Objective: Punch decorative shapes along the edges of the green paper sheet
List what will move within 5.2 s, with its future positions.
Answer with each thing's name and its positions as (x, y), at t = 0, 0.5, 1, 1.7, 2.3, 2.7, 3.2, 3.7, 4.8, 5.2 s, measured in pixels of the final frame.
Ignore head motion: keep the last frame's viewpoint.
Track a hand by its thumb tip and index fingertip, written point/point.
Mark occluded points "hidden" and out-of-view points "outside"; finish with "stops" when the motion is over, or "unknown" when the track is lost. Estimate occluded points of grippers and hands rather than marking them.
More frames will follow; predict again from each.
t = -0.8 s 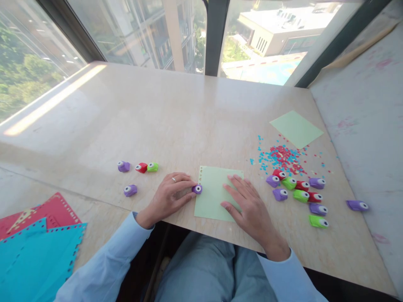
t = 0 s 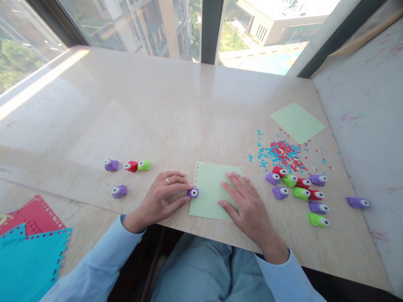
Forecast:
left hand: (188, 196)/(195, 189) (188, 197)/(196, 190) (189, 201)/(194, 184) (192, 198)/(195, 189) (185, 194)/(187, 186) (190, 183)/(175, 191) (197, 193)/(181, 196) (203, 196)/(183, 204) (193, 195)/(191, 187) (198, 196)/(189, 185)
right hand: (222, 201)/(221, 184) (222, 200)/(219, 183) (222, 200)/(219, 183) (221, 199)/(219, 183) (231, 198)/(229, 180) (243, 192)/(239, 180) (246, 193)/(240, 183) (245, 192)/(239, 182) (245, 191)/(239, 181) (240, 191)/(233, 182)

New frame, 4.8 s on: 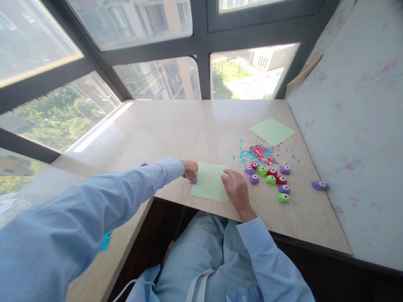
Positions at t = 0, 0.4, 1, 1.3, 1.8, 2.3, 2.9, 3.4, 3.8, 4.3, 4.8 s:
purple craft punch: (193, 180) (194, 179) (187, 180) (172, 175) (165, 172) (158, 169) stops
purple craft punch: (254, 179) (254, 179) (254, 179) (254, 179) (254, 179) (254, 179) (254, 179) (254, 179) (251, 178) (233, 185) (231, 187)
left hand: (192, 184)/(191, 178) (195, 183)/(189, 176) (189, 183)/(180, 177) (174, 176)/(166, 175) (175, 170)/(175, 170) (203, 171)/(202, 164) (204, 177)/(202, 167) (203, 183)/(201, 170) (202, 183)/(201, 171) (202, 183)/(200, 171) (213, 215)/(220, 200)
right hand: (223, 175)/(222, 172) (222, 177)/(219, 173) (223, 179)/(218, 176) (223, 180)/(217, 177) (223, 180)/(218, 178) (224, 180)/(218, 175) (228, 183)/(226, 178) (266, 191)/(268, 185) (248, 183)/(254, 176) (234, 189)/(234, 182) (234, 191)/(232, 184)

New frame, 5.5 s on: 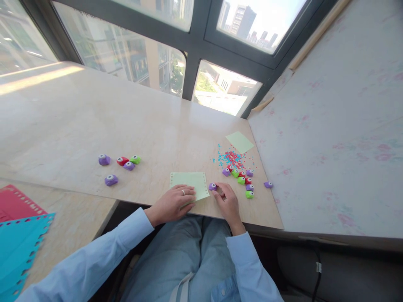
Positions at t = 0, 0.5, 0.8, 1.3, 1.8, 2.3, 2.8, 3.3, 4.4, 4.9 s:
left hand: (194, 204)/(197, 203) (191, 205)/(198, 200) (191, 205)/(200, 197) (190, 198)/(196, 195) stops

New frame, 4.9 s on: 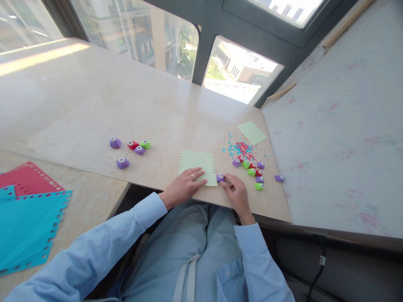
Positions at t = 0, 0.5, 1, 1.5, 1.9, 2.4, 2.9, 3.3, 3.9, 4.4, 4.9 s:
left hand: (200, 184)/(207, 183) (201, 185)/(206, 183) (201, 185)/(206, 182) (202, 185)/(207, 181) (204, 188)/(208, 181) (204, 193)/(208, 183) (208, 200)/(210, 185) (208, 198)/(211, 182) (204, 207)/(213, 193) (207, 202)/(213, 188) (206, 198)/(212, 189)

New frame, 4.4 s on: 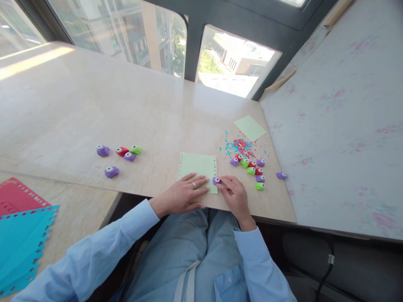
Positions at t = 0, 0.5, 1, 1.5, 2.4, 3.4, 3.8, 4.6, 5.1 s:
left hand: (204, 207)/(210, 191) (203, 204)/(208, 192) (204, 203)/(210, 191) (204, 203)/(209, 190) (204, 203)/(210, 189) (202, 191)/(204, 180) (201, 192)/(204, 180) (202, 192)/(204, 178) (184, 168)/(187, 165)
right hand: (219, 184)/(217, 177) (219, 184)/(217, 177) (219, 183)/(217, 177) (219, 185)/(217, 178) (218, 185)/(217, 176) (220, 184)/(219, 180) (219, 183)/(219, 180) (219, 183)/(219, 179) (226, 178)/(228, 178)

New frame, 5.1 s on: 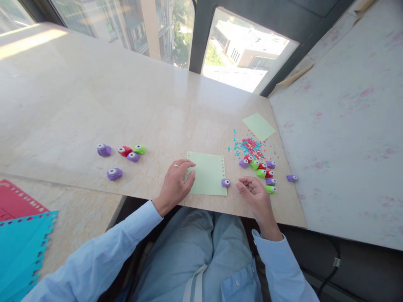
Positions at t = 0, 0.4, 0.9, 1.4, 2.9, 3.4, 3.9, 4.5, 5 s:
purple craft punch: (225, 183) (225, 183) (225, 182) (225, 182) (247, 169) (258, 180) (241, 181) (210, 196) (171, 161)
left hand: (193, 171)/(196, 167) (186, 169)/(192, 166) (188, 171)/(194, 171) (188, 171)/(194, 171) (189, 172)/(193, 172) (191, 173)/(194, 172) (207, 184)/(211, 178) (216, 205)/(218, 190) (175, 165)/(177, 157)
right hand: (237, 182)/(238, 180) (228, 179)/(232, 177) (229, 180)/(231, 179) (228, 180)/(229, 178) (251, 171)/(246, 165) (262, 180)/(256, 176) (242, 184)/(239, 177) (216, 201)/(213, 191) (227, 197)/(222, 192)

